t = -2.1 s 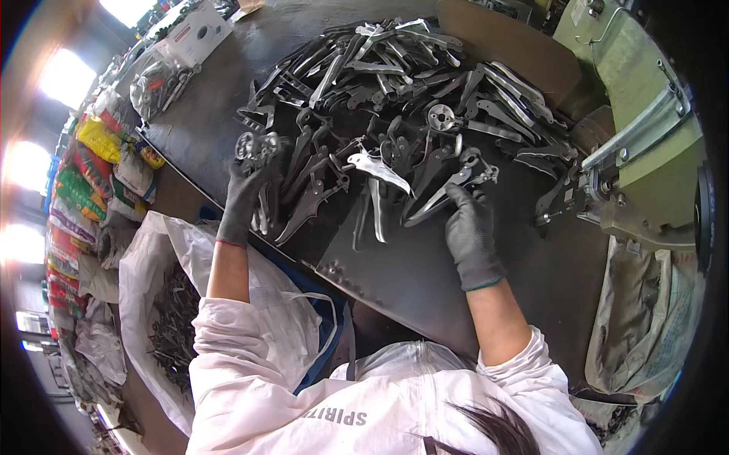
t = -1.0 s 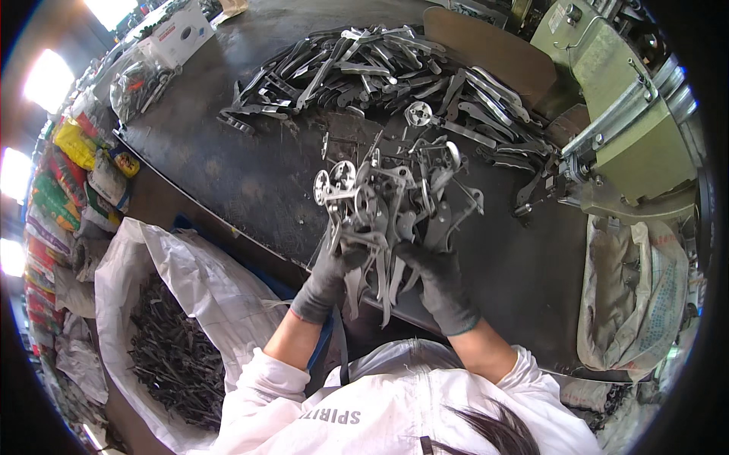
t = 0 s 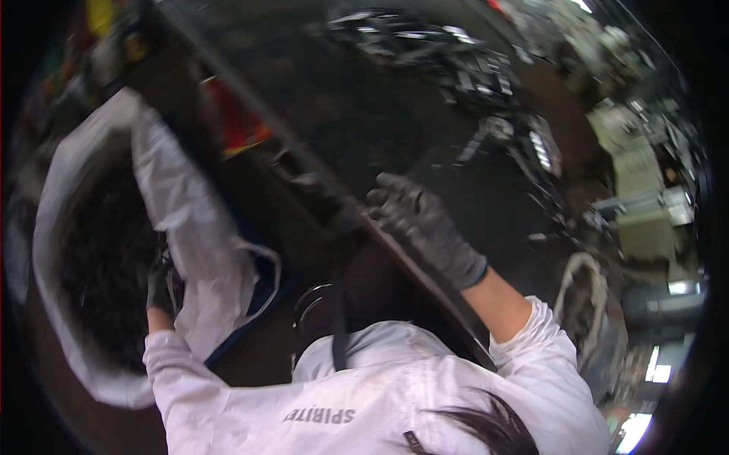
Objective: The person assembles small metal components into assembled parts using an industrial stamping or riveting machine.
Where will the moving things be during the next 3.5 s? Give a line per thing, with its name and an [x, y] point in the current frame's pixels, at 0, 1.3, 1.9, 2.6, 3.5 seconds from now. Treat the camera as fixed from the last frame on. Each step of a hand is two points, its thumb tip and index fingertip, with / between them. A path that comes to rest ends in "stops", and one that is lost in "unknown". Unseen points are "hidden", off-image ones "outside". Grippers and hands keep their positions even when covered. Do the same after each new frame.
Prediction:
assembled pliers with round disc: [496, 130] [188, 176] hidden hidden hidden
pile of metal lever handles: [473, 68] [473, 68] [473, 68] [443, 116] [465, 109]
left hand: [170, 272]/[169, 254] [196, 177]/[200, 172] [360, 84]/[366, 56] [501, 79]/[501, 77] [501, 117]/[511, 123]
right hand: [390, 216]/[385, 185] [456, 237]/[463, 207] [499, 230]/[509, 208] [494, 228]/[503, 209] [494, 225]/[504, 203]

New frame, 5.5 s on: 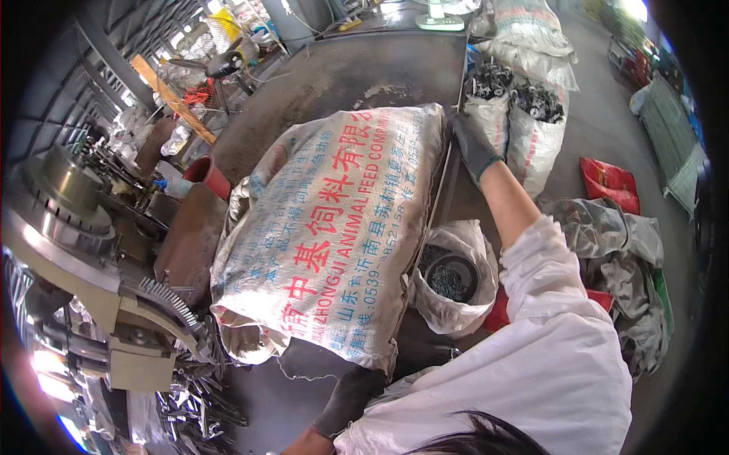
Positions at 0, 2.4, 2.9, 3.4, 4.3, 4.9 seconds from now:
white woven sack with printing: [330, 233] [267, 214] [209, 218] [223, 195] [205, 200] [234, 180]
left hand: [380, 377]/[381, 376] [215, 201]/[170, 164] [340, 217]/[340, 188] [323, 212]/[324, 187] [263, 204]/[263, 172] [320, 246]/[320, 215]
right hand: [433, 115]/[432, 115] [187, 116]/[185, 110] [187, 107]/[188, 106] [199, 64]/[204, 67] [178, 42]/[194, 52] outside

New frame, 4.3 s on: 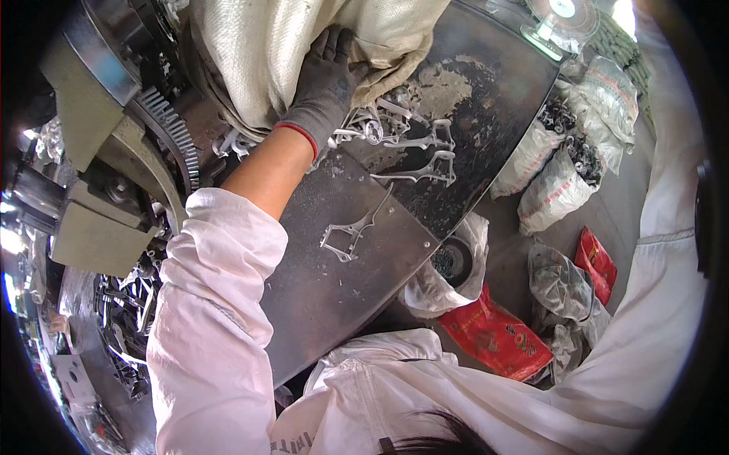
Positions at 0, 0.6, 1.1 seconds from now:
white woven sack with printing: [308, 51] [368, 49] [619, 172]
left hand: [348, 95]/[368, 65] [390, 169]/[408, 139] [362, 185]/[377, 148]
right hand: outside outside [597, 182]/[596, 170]

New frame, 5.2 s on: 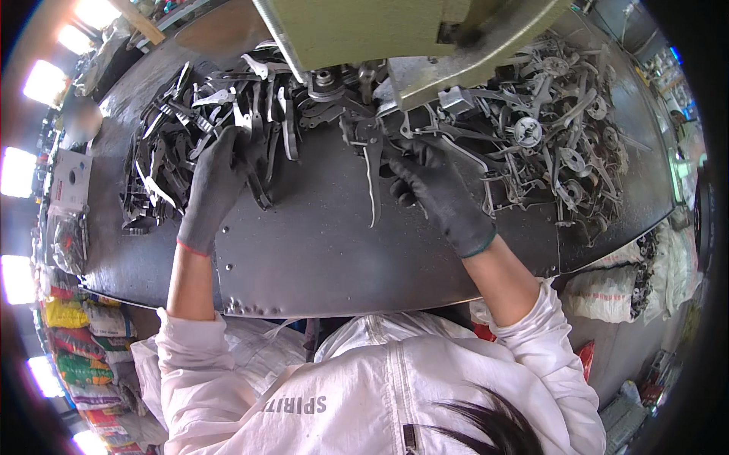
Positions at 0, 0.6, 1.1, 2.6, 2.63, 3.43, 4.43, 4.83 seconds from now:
metal lever handle: [372, 171] [265, 228] stops
metal plier frame: [390, 148] hidden hidden [329, 200] stops
metal lever handle: [241, 125] [351, 161] [343, 143] [365, 169] [368, 173] [280, 247] stops
metal plier frame: [439, 131] [416, 125] [413, 114] [388, 142] [387, 143] hidden hidden hidden
metal lever handle: hidden hidden hidden [273, 99] [272, 101] [367, 168] [362, 133] [360, 142]
metal plier frame: hidden hidden hidden hidden hidden [492, 167] [389, 127] [384, 134]
left hand: [256, 151]/[250, 139] [357, 176]/[355, 173] [337, 152]/[347, 156] [293, 124]/[275, 110] [292, 125]/[275, 112] [352, 174]/[349, 162] [356, 140]/[366, 144] [365, 149]/[371, 155]
right hand: [393, 159]/[389, 151] [431, 147]/[426, 121] [429, 126]/[424, 116] [389, 156]/[387, 149] [389, 158]/[387, 151] [502, 198]/[514, 158] [388, 144]/[388, 130] [384, 148]/[384, 139]

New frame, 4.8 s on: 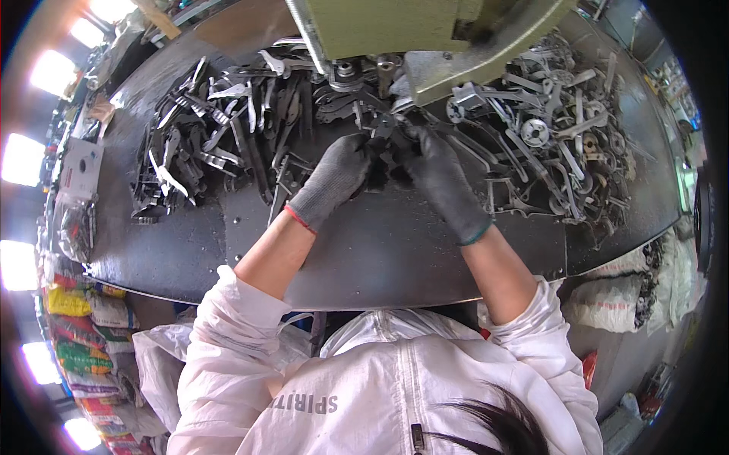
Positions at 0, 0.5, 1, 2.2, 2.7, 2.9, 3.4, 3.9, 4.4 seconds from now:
metal lever handle: [378, 136] [375, 160] [391, 170] [291, 229] stops
metal plier frame: [401, 131] [407, 135] [410, 142] hidden hidden [341, 187] [341, 187] hidden hidden
metal lever handle: hidden hidden [306, 128] [380, 127] [378, 135] [373, 164] [367, 160] [349, 165] [312, 242]
metal plier frame: hidden hidden hidden [407, 119] [401, 132] [401, 132] [398, 136] [388, 141] hidden
metal lever handle: hidden hidden hidden hidden hidden hidden [275, 104] [347, 155] [334, 148]
left hand: [382, 145]/[388, 151] [297, 108]/[309, 99] [297, 123]/[313, 103] [371, 135]/[378, 136] [365, 149]/[367, 145] [308, 124]/[297, 113] [286, 131]/[273, 123] [347, 157]/[343, 145] [341, 156]/[346, 157]
right hand: [400, 144]/[401, 136] [407, 148]/[404, 139] [410, 159]/[406, 146] [401, 126]/[399, 134] [397, 141]/[401, 142] [400, 139]/[400, 143] [398, 145]/[399, 141] [390, 158]/[389, 154] [530, 224]/[518, 191]

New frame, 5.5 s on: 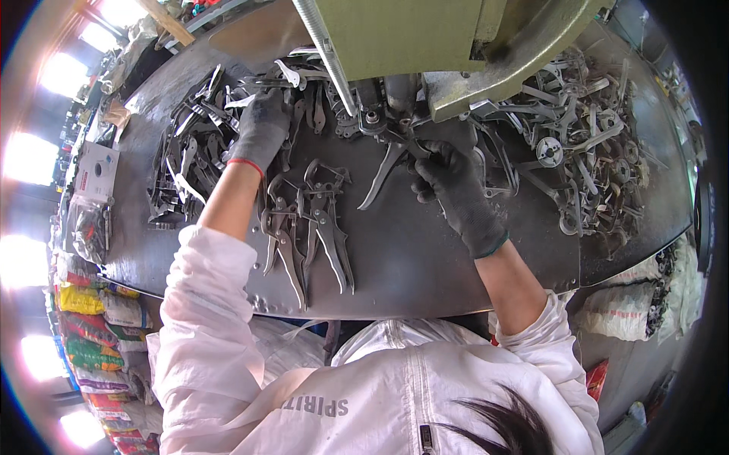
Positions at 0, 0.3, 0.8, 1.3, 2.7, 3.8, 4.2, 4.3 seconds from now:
metal lever handle: [382, 173] [377, 174] [384, 184] [341, 237] stops
metal plier frame: [416, 148] [412, 152] [413, 151] hidden [347, 218] [347, 218] hidden hidden
metal lever handle: [245, 100] [240, 103] [325, 146] [364, 159] [384, 172] [384, 182] [374, 186] [391, 184]
metal plier frame with round disc: hidden hidden hidden [481, 145] [428, 127] [416, 145] [415, 151] [417, 151]
metal lever handle: hidden hidden hidden hidden hidden [267, 125] [355, 169] [380, 173]
left hand: [287, 104]/[285, 95] [282, 98]/[282, 92] [310, 157]/[306, 144] [365, 166]/[370, 174] [337, 139]/[335, 130] [261, 103]/[270, 89] [358, 207]/[363, 173] [379, 218]/[381, 192]
right hand: [422, 161]/[418, 151] [419, 162]/[417, 150] [416, 175]/[414, 162] [483, 146]/[489, 127] [422, 165]/[424, 139] [413, 173]/[409, 166] [410, 173]/[408, 166] [407, 173]/[405, 167]

